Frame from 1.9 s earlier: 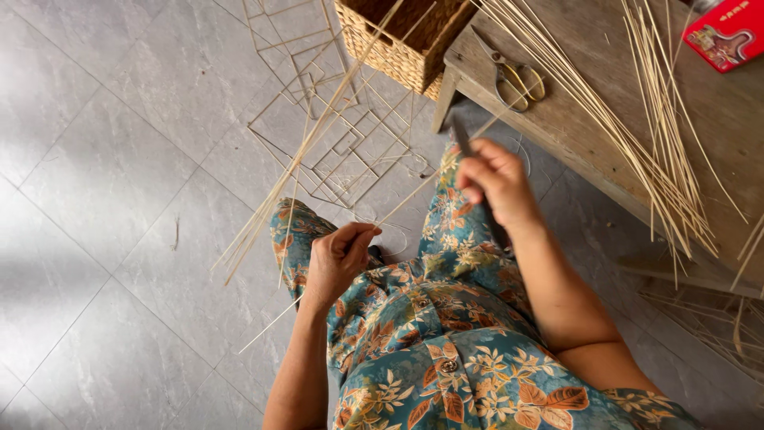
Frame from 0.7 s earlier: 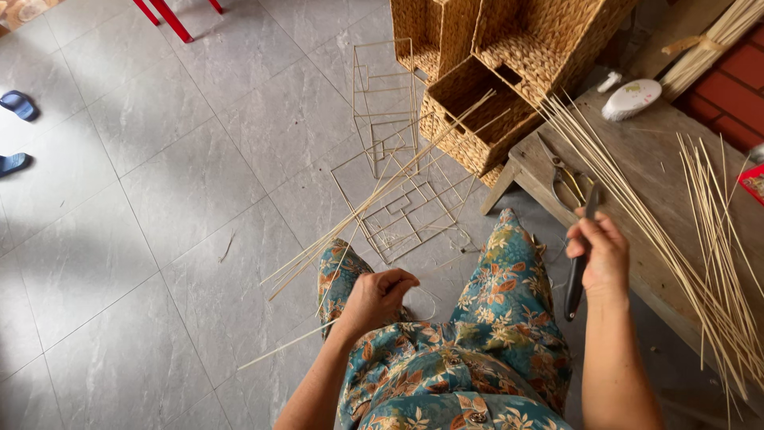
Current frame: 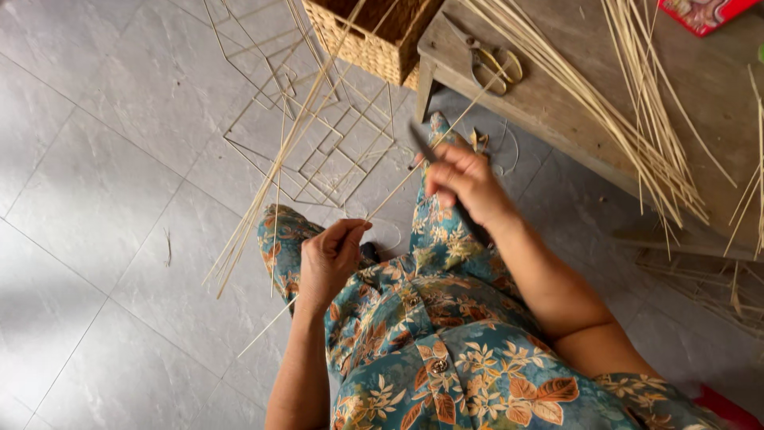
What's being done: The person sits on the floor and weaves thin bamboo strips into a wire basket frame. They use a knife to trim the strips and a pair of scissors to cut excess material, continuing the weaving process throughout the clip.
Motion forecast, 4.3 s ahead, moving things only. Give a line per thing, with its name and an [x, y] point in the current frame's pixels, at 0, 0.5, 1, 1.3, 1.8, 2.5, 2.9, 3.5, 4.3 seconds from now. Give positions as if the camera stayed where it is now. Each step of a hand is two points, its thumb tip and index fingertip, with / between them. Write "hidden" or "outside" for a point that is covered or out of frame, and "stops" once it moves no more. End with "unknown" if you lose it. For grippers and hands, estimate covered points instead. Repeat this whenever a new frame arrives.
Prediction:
black-handled knife: [449, 183] [538, 141] [485, 217] [430, 213] [425, 196] [487, 141] [546, 133] [496, 158] [618, 49]
single thin bamboo strip: [376, 211] [277, 220] [287, 202] [293, 190] [381, 188] [395, 185] [331, 206] [415, 175] [323, 152]
left hand: [361, 229]/[366, 225] [269, 226]/[281, 219] unknown
right hand: [432, 169]/[424, 165] [538, 105]/[536, 85] [484, 193]/[464, 181] [431, 205]/[412, 165] [422, 179]/[408, 162] [487, 117]/[479, 107] [549, 92]/[546, 73] [475, 133]/[467, 126] [603, 44]/[609, 28]

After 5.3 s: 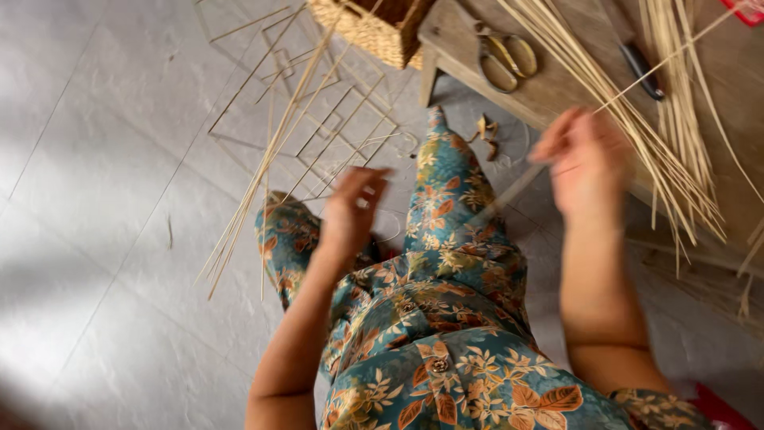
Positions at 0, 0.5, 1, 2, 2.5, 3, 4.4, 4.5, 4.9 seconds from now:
thick bundle of bamboo strips: [603, 90] [603, 90] [619, 87] hidden hidden [653, 16] [428, 100] [408, 93] [481, 95]
thin bundle of long bamboo strips: [281, 134] [281, 134] [300, 106] [252, 161] stops
left hand: [382, 186]/[381, 171] [298, 139]/[264, 113] [284, 131]/[286, 115] [289, 108]/[271, 86] outside unknown
right hand: [589, 120]/[570, 125] [611, 76]/[639, 53] [605, 86]/[616, 82] unknown

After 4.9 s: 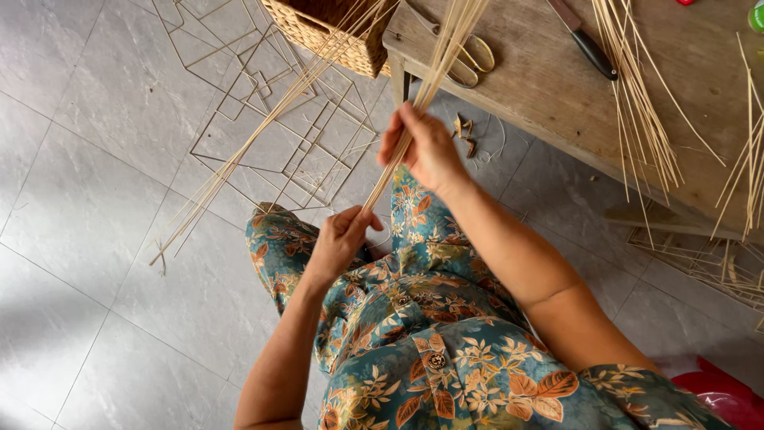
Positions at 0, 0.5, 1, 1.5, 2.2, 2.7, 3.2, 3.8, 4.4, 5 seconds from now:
thick bundle of bamboo strips: [427, 90] [350, 146] [399, 120] [345, 139] [287, 100] [364, 174] [398, 165] [381, 170] [391, 184] [389, 186]
left hand: [367, 213]/[376, 230] [303, 253]/[320, 264] [333, 246]/[354, 263] [331, 230]/[350, 236] [293, 158]/[292, 135] [333, 212]/[344, 200] [367, 222]/[383, 238] [332, 254]/[349, 267] [347, 250]/[357, 257] [347, 254]/[355, 258]
right hand: [411, 100]/[394, 122] outside [373, 154]/[353, 137] [370, 146]/[342, 137] [386, 150]/[377, 156] [442, 93]/[442, 84] [364, 191]/[363, 194] [644, 8]/[628, 1] [407, 114]/[406, 114] [411, 96]/[415, 103]

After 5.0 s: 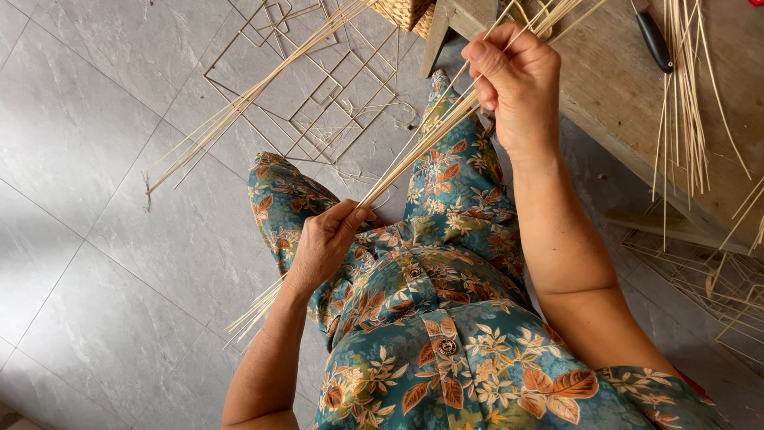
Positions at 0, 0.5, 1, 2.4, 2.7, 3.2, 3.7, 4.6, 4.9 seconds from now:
thick bundle of bamboo strips: [424, 143] [420, 144] [409, 149] [414, 152] [424, 153] [422, 145] [413, 146] [399, 132] [384, 131]
left hand: [363, 211]/[370, 217] [354, 216]/[360, 220] [352, 214]/[357, 215] [372, 206]/[384, 215] [374, 212]/[384, 221] [379, 214]/[394, 219] [388, 213]/[404, 198] [378, 180]/[401, 182] [374, 177]/[389, 181]

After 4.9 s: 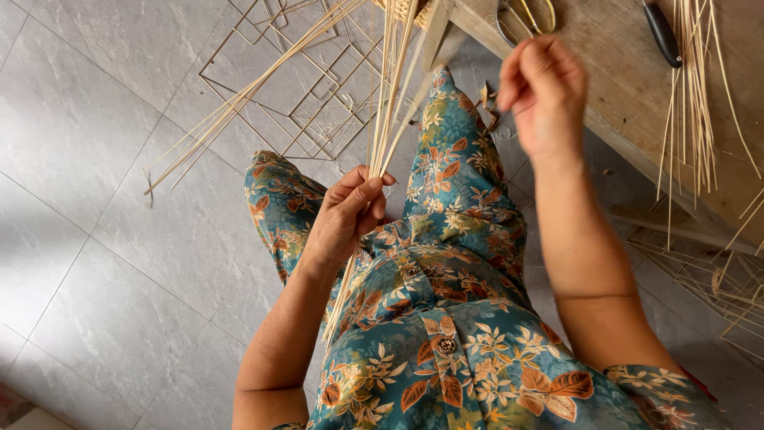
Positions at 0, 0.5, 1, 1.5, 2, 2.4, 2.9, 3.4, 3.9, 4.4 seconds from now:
black-handled knife: [652, 8] [653, 7] [647, 35] [471, 114] [476, 104] [462, 103] [624, 39] [639, 57] [651, 58] hidden
thick bundle of bamboo strips: [384, 131] [369, 131] [383, 127] [398, 128] [398, 130] [396, 127] [394, 129] [388, 121] [437, 111] [354, 148]
left hand: [374, 178]/[389, 182] [358, 184]/[374, 192] [366, 180]/[382, 192] [379, 183]/[395, 196] [377, 184]/[392, 197] [376, 183]/[391, 195] [371, 186]/[386, 198] [356, 190]/[371, 203] [391, 193]/[398, 202] [324, 221]/[340, 229]
right hand: [536, 49]/[526, 60] [644, 26]/outside [649, 27]/[638, 12] [475, 149]/[491, 71] [476, 142]/[488, 63] [466, 135]/[465, 81] [626, 24]/outside [633, 48]/[659, 21] [446, 92]/[416, 121] outside

